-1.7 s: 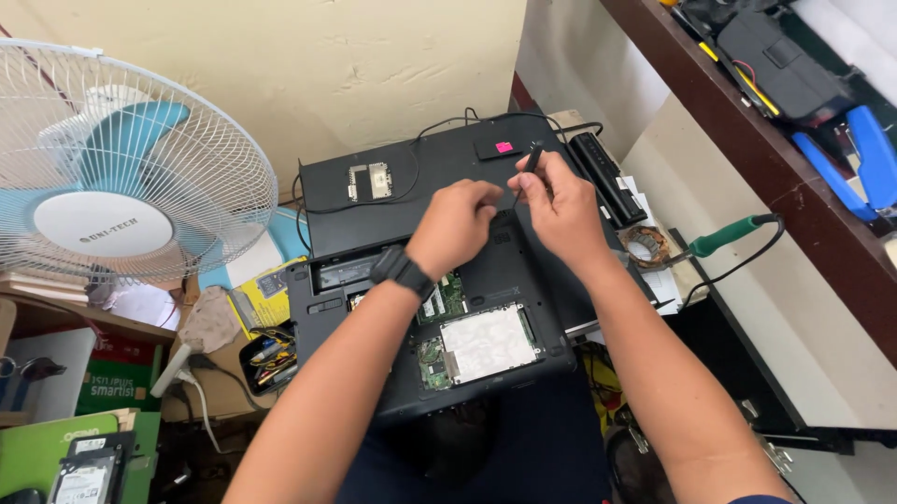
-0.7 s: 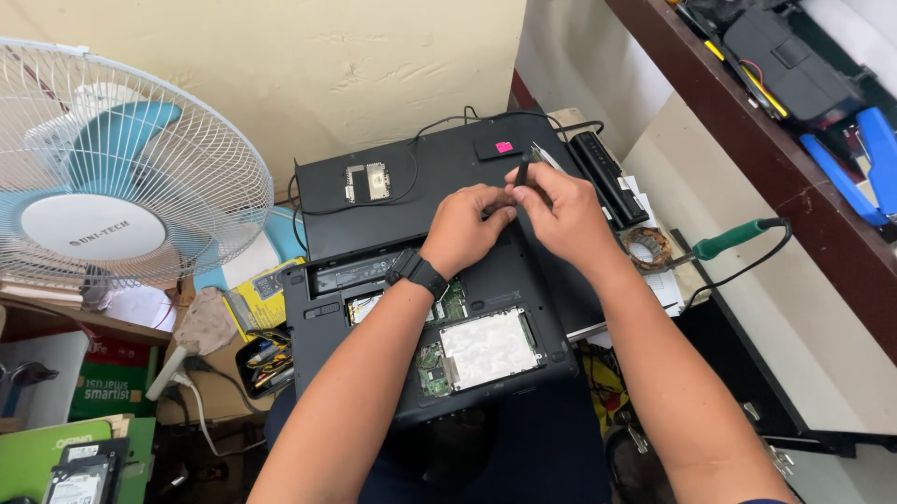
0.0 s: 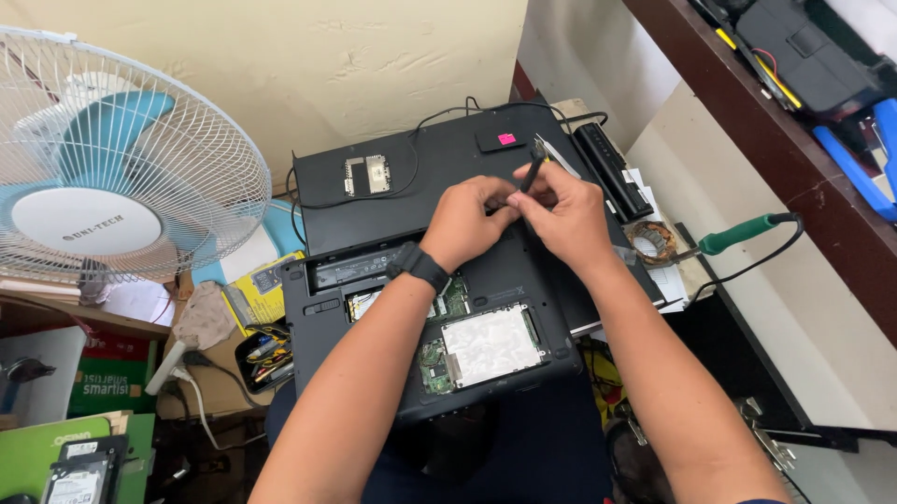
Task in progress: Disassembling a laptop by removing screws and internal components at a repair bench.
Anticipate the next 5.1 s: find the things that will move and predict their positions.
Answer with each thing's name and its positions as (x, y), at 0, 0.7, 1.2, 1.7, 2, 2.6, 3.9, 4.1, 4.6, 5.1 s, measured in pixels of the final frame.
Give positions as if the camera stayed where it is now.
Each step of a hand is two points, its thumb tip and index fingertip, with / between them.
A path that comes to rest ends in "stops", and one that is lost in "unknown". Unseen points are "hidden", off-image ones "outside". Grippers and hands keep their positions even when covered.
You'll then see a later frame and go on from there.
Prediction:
black precision screwdriver: (528, 178) (540, 170) (525, 175) (522, 180) (525, 178) (528, 173) (548, 159) (544, 156) (491, 171) (463, 191)
left hand: (512, 208)/(514, 191) (493, 205)/(502, 181) (491, 200)/(500, 178) (491, 201)/(502, 179) (490, 201)/(501, 179) (484, 191)/(496, 172) (487, 193)/(497, 174) (482, 188)/(494, 170) (431, 229)/(442, 208) (460, 220)/(460, 206)
right hand: (517, 197)/(516, 177) (531, 187)/(529, 168) (519, 195)/(516, 181) (520, 196)/(510, 180) (511, 200)/(512, 183) (515, 202)/(511, 177) (524, 190)/(523, 162) (520, 187)/(535, 139) (479, 204)/(506, 119) (459, 195)/(453, 161)

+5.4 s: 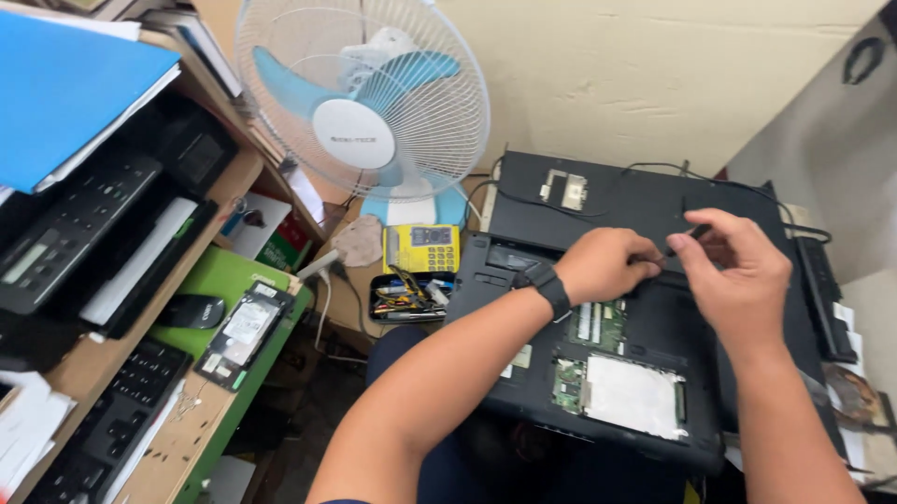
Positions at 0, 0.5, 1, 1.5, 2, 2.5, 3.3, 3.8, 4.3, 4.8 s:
black laptop with open underside bays: (586, 342) (586, 342) (586, 342) (581, 344) (581, 353) (580, 368) (557, 385) (503, 411) (486, 413) (489, 412)
black precision screwdriver: (688, 238) (682, 240) (780, 259) (714, 318) (768, 355) (795, 376) (805, 410) (704, 420) (663, 421) (663, 413)
left hand: (656, 268)/(661, 265) (660, 271)/(651, 265) (554, 242)/(553, 218) (501, 268)/(471, 242) (469, 272)/(439, 218) (449, 286)/(418, 230) (428, 284)/(402, 233) (395, 314)/(377, 276) (384, 330)/(370, 295) (389, 333)/(371, 296)
right hand: (678, 238)/(688, 219) (669, 246)/(681, 212) (760, 269)/(761, 250) (686, 305)/(702, 308) (731, 323)/(770, 315) (736, 337)/(783, 315) (704, 367)/(779, 349) (639, 392)/(697, 346) (602, 399)/(646, 358) (616, 392)/(655, 352)

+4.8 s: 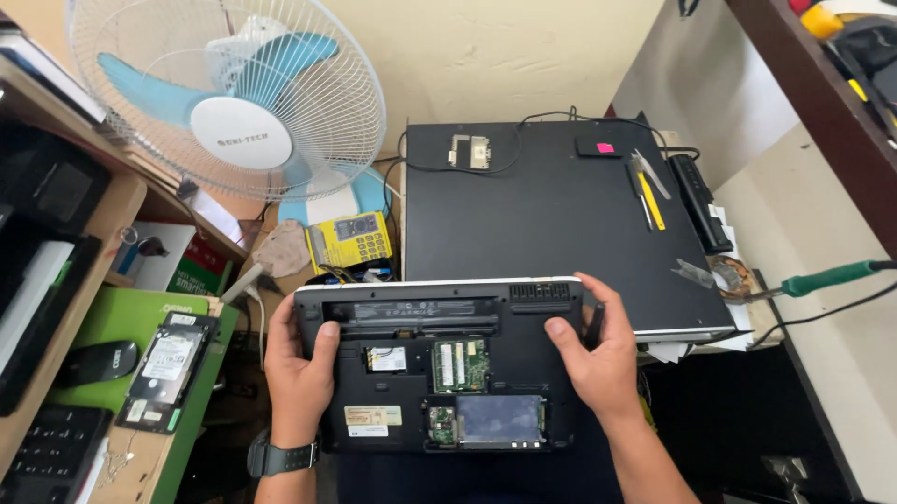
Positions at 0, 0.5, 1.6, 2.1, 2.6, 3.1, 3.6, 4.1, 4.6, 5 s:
black laptop with open underside bays: (443, 371) (444, 369) (451, 361) (506, 302) (516, 292) stops
black precision screwdriver: (594, 328) (594, 323) (602, 315) (640, 240) (634, 226) (626, 226) (663, 160) (653, 165) stops
left hand: (328, 327)/(301, 295) (330, 324)/(303, 293) (337, 315)/(311, 283) (402, 233)/(374, 221) (422, 221)/(388, 216) (425, 221)/(393, 221) (571, 190)/(585, 179) (616, 194)/(625, 189) (615, 197)/(624, 193) (615, 200)/(624, 197)
right hand: (553, 322)/(577, 278) (551, 318)/(575, 275) (561, 309)/(582, 270) (589, 239)/(622, 210) (594, 226)/(620, 214) (596, 227)/(621, 207) (667, 156)/(668, 142) (659, 160)/(660, 149) (641, 164)/(657, 138) (636, 164)/(642, 145)

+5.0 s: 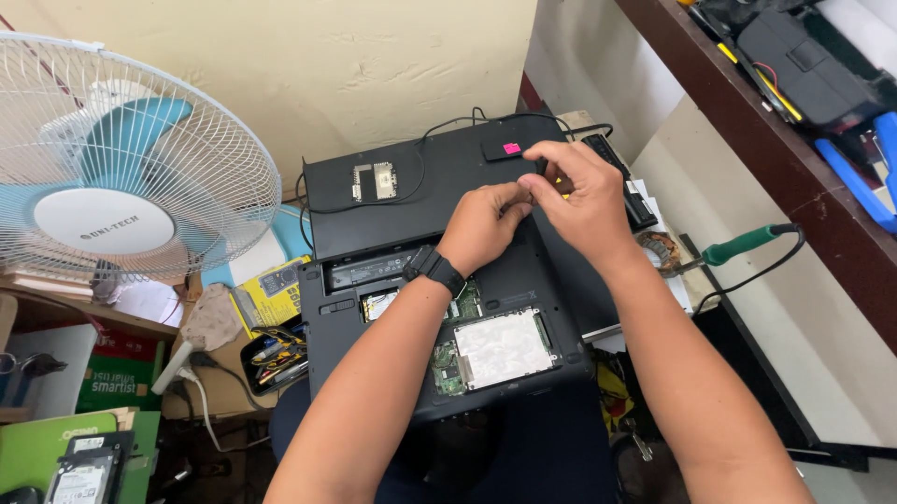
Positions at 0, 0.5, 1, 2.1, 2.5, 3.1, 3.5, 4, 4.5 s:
black precision screwdriver: (538, 171) (538, 175) (534, 172) (532, 183) (538, 187) (536, 177) (535, 181) (537, 188) (563, 157)
left hand: (524, 205)/(533, 200) (523, 206)/(530, 204) (523, 205)/(530, 204) (527, 207)/(527, 210) (528, 212)/(522, 211) (498, 199)/(503, 177) (493, 193)/(502, 175) stops
right hand: (528, 171)/(528, 151) (531, 179)/(525, 158) (526, 172)/(527, 149) (530, 196)/(524, 162) (524, 202)/(524, 181) (527, 201)/(521, 176) (521, 207)/(519, 183) (523, 206)/(524, 186) (537, 188)/(550, 141)

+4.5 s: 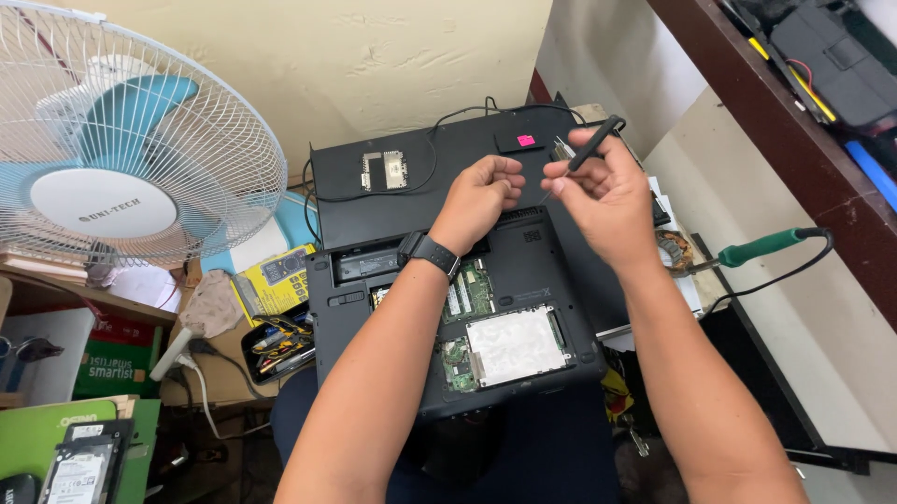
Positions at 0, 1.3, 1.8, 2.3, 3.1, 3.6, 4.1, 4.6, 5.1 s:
black precision screwdriver: (586, 151) (495, 181) (495, 191) (500, 182) (504, 188) (490, 184) (520, 163) (500, 180) (497, 190)
left hand: (505, 182)/(519, 168) (474, 142)/(503, 151) (464, 139)/(500, 151) stops
right hand: (556, 183)/(573, 134) (485, 190)/(480, 153) (487, 215)/(481, 196) (490, 211)/(480, 189) (486, 215)/(485, 191) (486, 212)/(481, 193) (497, 194)/(495, 161) (489, 206)/(485, 182) (485, 215)/(482, 195)

